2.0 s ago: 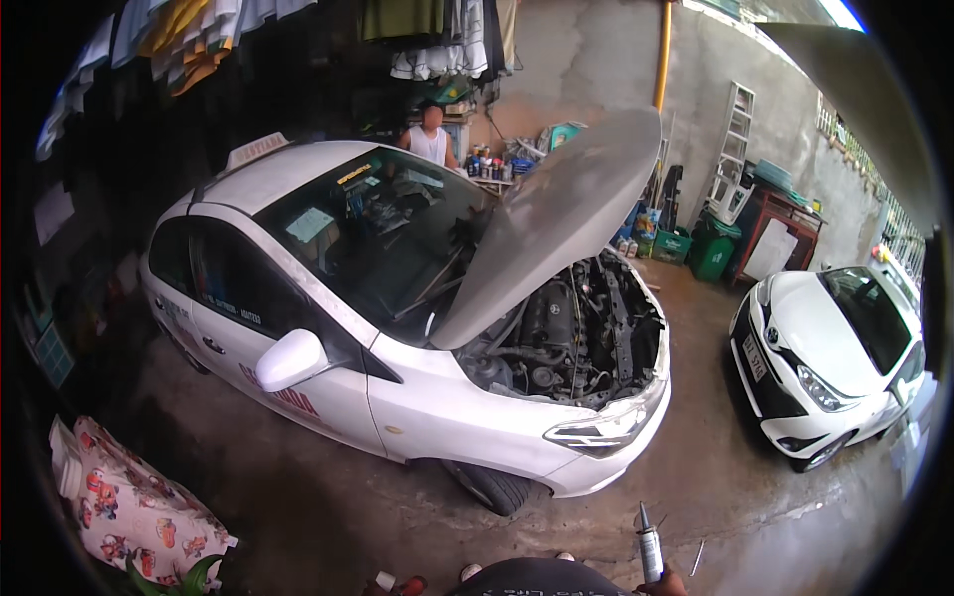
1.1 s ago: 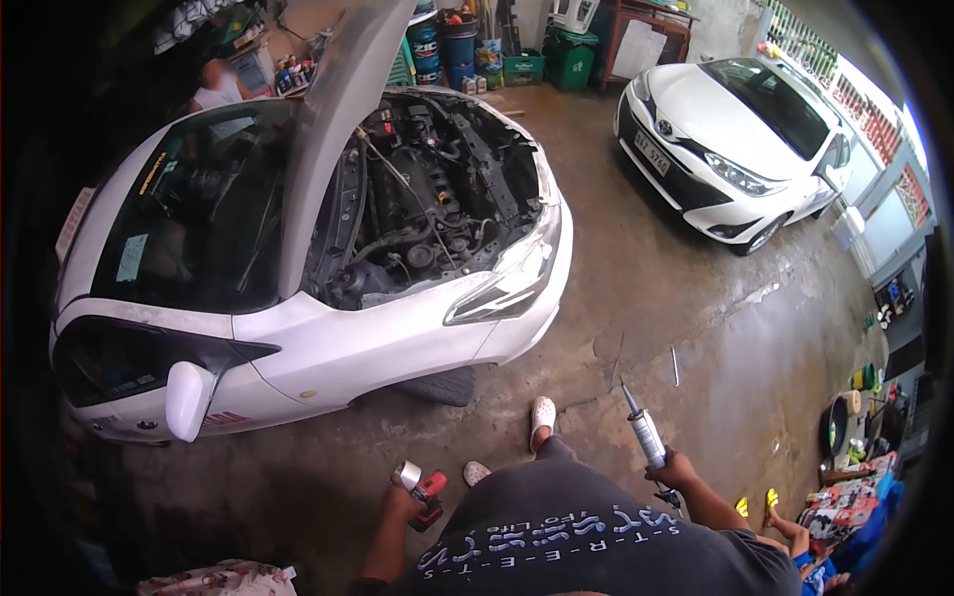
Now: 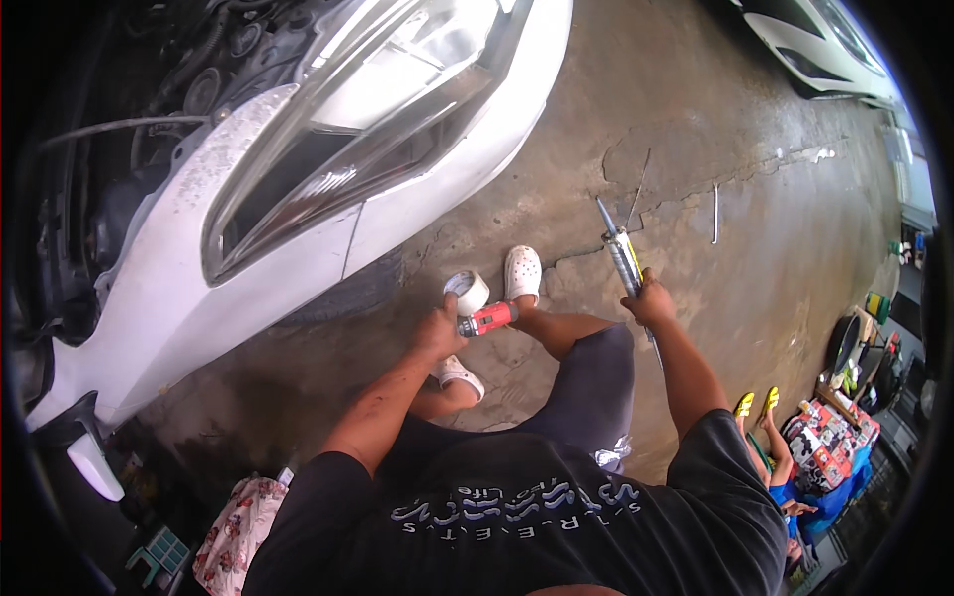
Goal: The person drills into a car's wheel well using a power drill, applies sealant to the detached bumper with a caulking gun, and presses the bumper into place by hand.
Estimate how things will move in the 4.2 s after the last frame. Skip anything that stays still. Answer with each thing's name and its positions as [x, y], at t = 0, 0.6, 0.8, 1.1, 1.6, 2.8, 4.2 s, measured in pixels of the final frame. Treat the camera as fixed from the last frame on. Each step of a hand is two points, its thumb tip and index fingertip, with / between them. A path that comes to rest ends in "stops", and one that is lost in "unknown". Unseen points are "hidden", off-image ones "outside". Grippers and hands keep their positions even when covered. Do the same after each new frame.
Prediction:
caulking gun with white sealant tube: [628, 271] [584, 251] [577, 254] [575, 265] [565, 282] stops
red cordless drill: [490, 319] [460, 313] [460, 315] [453, 321] [447, 321] stops
roll of masking tape: [465, 292] [444, 284] [445, 287] [443, 291] [463, 273] hidden [486, 262]
white front bumper: [447, 171] [447, 171] [447, 171] [447, 171] [447, 171] [447, 171] [462, 197]
left hand: [460, 334]/[449, 297] [440, 321]/[431, 286] [444, 321]/[437, 288] [431, 324]/[428, 293] [454, 312]/[448, 280] [376, 278]/[364, 248] [396, 281]/[395, 261]
right hand: [624, 300]/[642, 278] [589, 270]/[595, 267] [586, 276]/[593, 274] [575, 285]/[590, 280] [566, 276]/[574, 251] [442, 269]/[434, 274] [430, 253]/[429, 249]

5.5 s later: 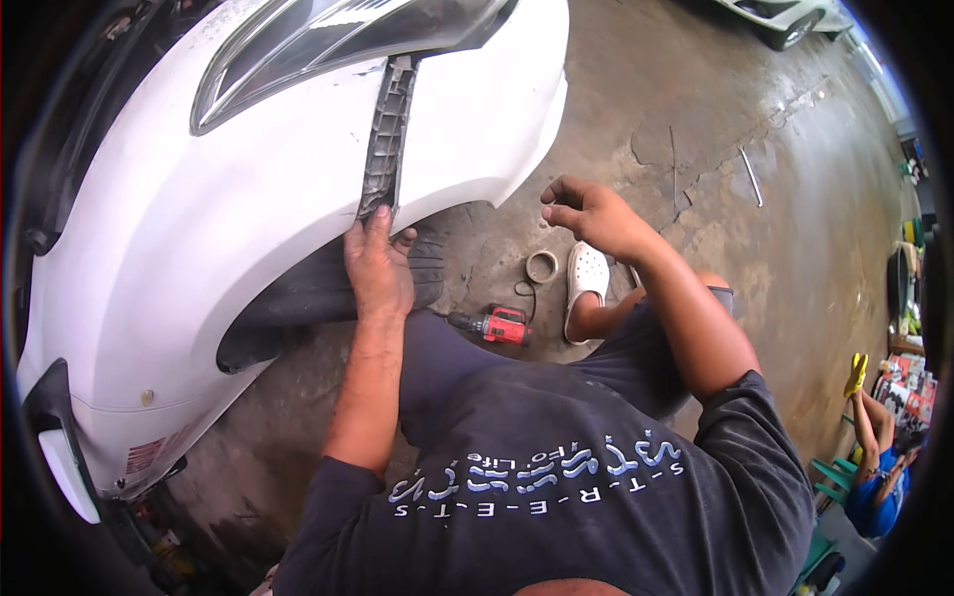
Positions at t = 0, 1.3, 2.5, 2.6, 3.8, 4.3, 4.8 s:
caulking gun with white sealant tube: [634, 276] [634, 276] [801, 81] [805, 68] [763, 10] [753, 20] outside
white front bumper: [484, 127] [625, 73] [679, 48] stops
left hand: [381, 204]/[379, 192] [399, 223]/[402, 206] [426, 259]/[376, 234] [471, 263]/[421, 216] [585, 69]/[613, 82] [606, 67]/[635, 82] [576, 48]/[609, 63]
right hand: [553, 203]/[555, 198] [659, 316]/[662, 308] [774, 179]/[795, 164] [768, 150]/[792, 137] [703, 138]/[730, 98] [696, 145]/[722, 100] [722, 106]/[742, 82]

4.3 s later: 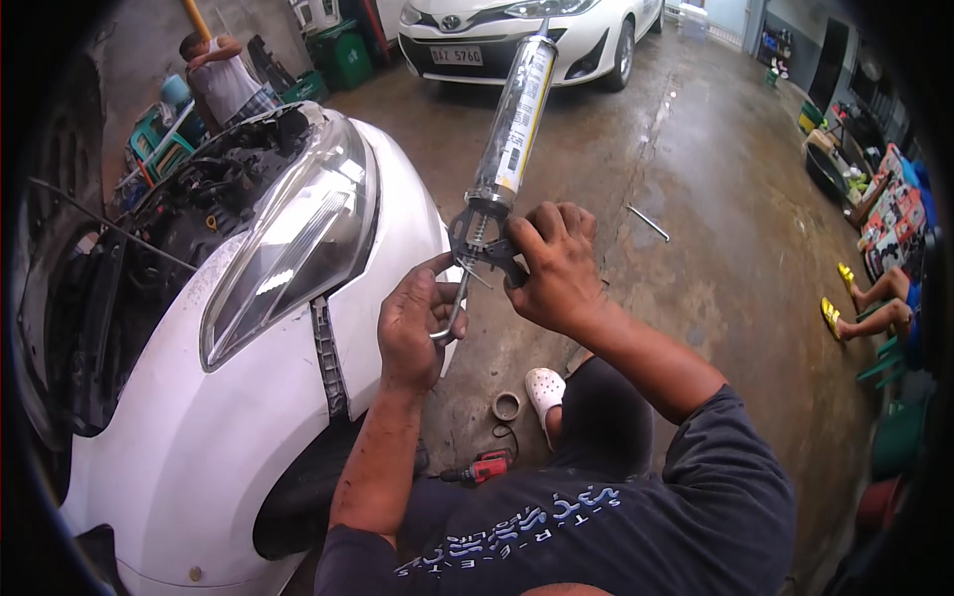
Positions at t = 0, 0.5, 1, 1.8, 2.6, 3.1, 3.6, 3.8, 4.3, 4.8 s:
caulking gun with white sealant tube: [510, 142] [457, 121] [444, 108] [411, 122] [533, 259] [514, 342] [484, 396] [488, 401] [502, 395] [500, 397]
white front bumper: [380, 276] [380, 276] [380, 276] [380, 276] [380, 276] [326, 347] [328, 358] [330, 360] [333, 370] [339, 374]
left hand: [420, 266]/[453, 255] [398, 264]/[433, 251] [411, 283]/[433, 208] [479, 282]/[442, 187] [431, 416]/[397, 375] [415, 422]/[366, 409] [444, 422]/[371, 414] stops
right hand: [518, 266]/[511, 226] [506, 235]/[506, 210] [500, 236]/[497, 205] [501, 243]/[506, 185] [653, 336]/[617, 327] [622, 375]/[603, 361] [577, 416]/[567, 391] [585, 414]/[563, 396] [598, 412]/[577, 394] [581, 407]/[578, 392]

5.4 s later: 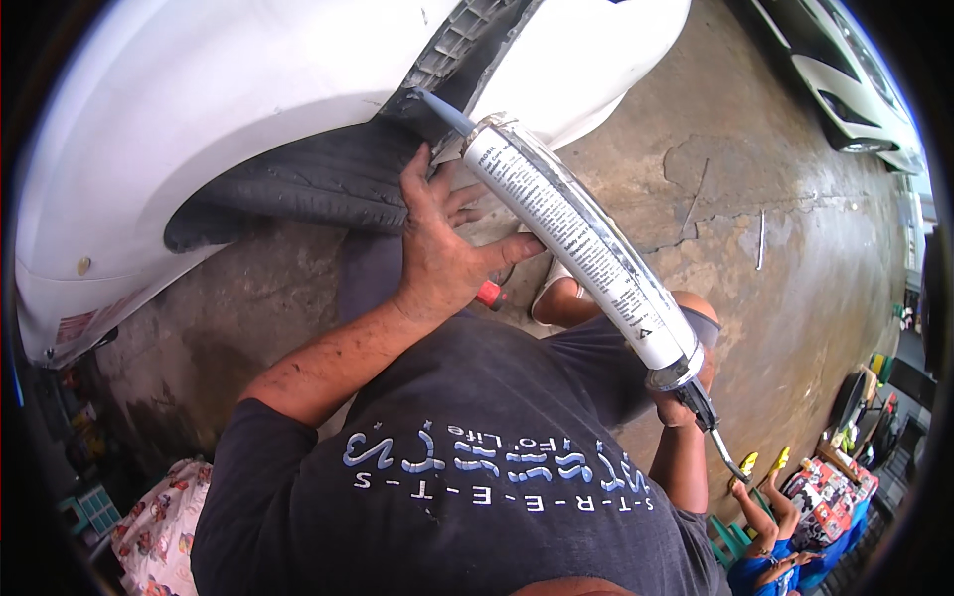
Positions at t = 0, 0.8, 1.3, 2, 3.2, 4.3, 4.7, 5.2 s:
caulking gun with white sealant tube: [596, 253] [687, 193] [685, 191] [678, 209] [644, 228] [647, 236] [639, 239] [619, 238]
white front bumper: [578, 63] [555, 97] [550, 101] [543, 107] [610, 54] [613, 57] [608, 60] [593, 63]
right hand: [649, 375]/[650, 339] [692, 366]/[704, 337] [689, 364]/[702, 334] [683, 370]/[708, 342] [689, 383]/[695, 343] [687, 381]/[709, 345] [692, 386]/[707, 363] [675, 390]/[686, 347]

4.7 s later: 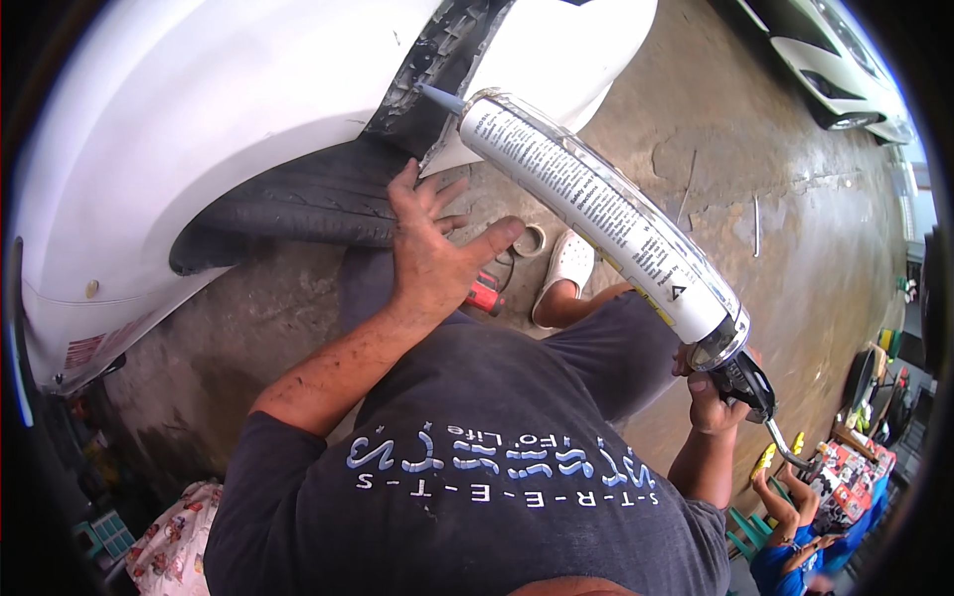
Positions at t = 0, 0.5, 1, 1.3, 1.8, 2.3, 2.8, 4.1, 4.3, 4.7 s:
caulking gun with white sealant tube: [623, 231] [602, 231] [608, 229] [605, 233] [613, 229] [695, 198] [730, 134] [727, 156] [747, 160] [783, 97]
white front bumper: [563, 60] [555, 65] [555, 67] [555, 67] [560, 56] [561, 35] [533, 87] [542, 81] [530, 75] [588, 101]
right hand: [688, 370]/[702, 347] [670, 375]/[678, 332] [675, 363]/[688, 333] [679, 360]/[693, 326] [688, 399]/[703, 336] [763, 408]/[768, 339] [790, 372]/[825, 309] [792, 339]/[771, 280] [791, 332]/[777, 284] [757, 272]/[752, 238]

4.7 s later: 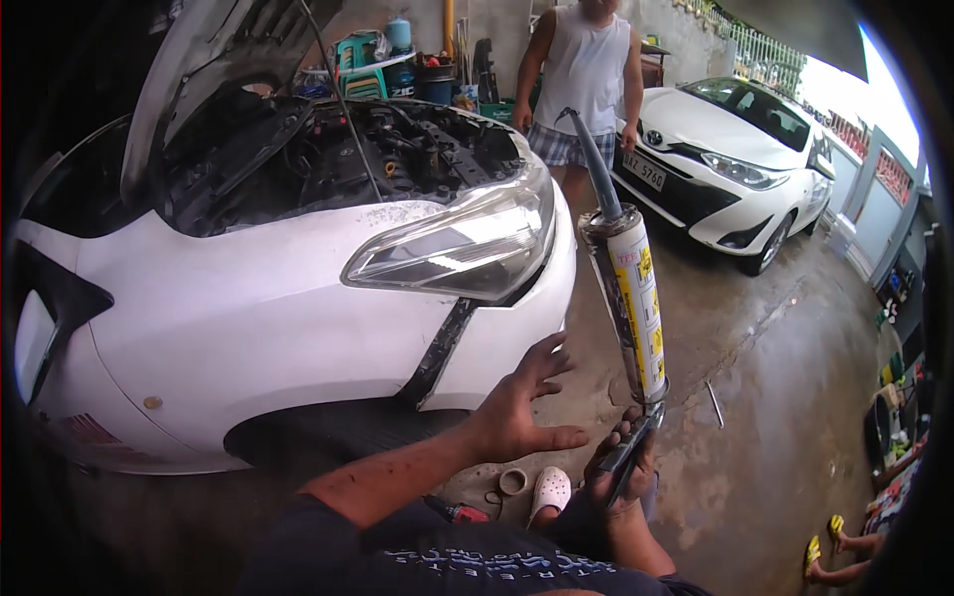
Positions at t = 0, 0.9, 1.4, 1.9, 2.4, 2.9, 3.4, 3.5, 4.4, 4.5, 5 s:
caulking gun with white sealant tube: [634, 316] [562, 179] [594, 132] [589, 167] [634, 246] [722, 318] [679, 482] [663, 492] [626, 470] stops
white front bumper: [499, 346] [499, 346] [499, 346] [499, 346] [499, 346] [499, 346] [499, 346] [499, 346] [499, 346] [499, 346] [483, 335]
left hand: [582, 434]/[565, 336] [636, 124]/[621, 126] [699, 83]/[673, 83] [677, 118]/[652, 114] [717, 222]/[700, 198] [675, 314]/[644, 239] [473, 346]/[460, 278] [461, 356]/[446, 287] [411, 477]/[388, 446] [419, 468]/[392, 439] [466, 421]/[442, 394]
right hand: [655, 426]/[634, 407] [594, 371]/[643, 320] [578, 337]/[600, 277] [573, 361]/[630, 298] [628, 384]/[617, 343] [705, 377]/[696, 367] [657, 529]/[650, 535] [639, 539]/[632, 545] [625, 546]/[629, 555] [634, 536]/[640, 545] [615, 379]/[617, 382]

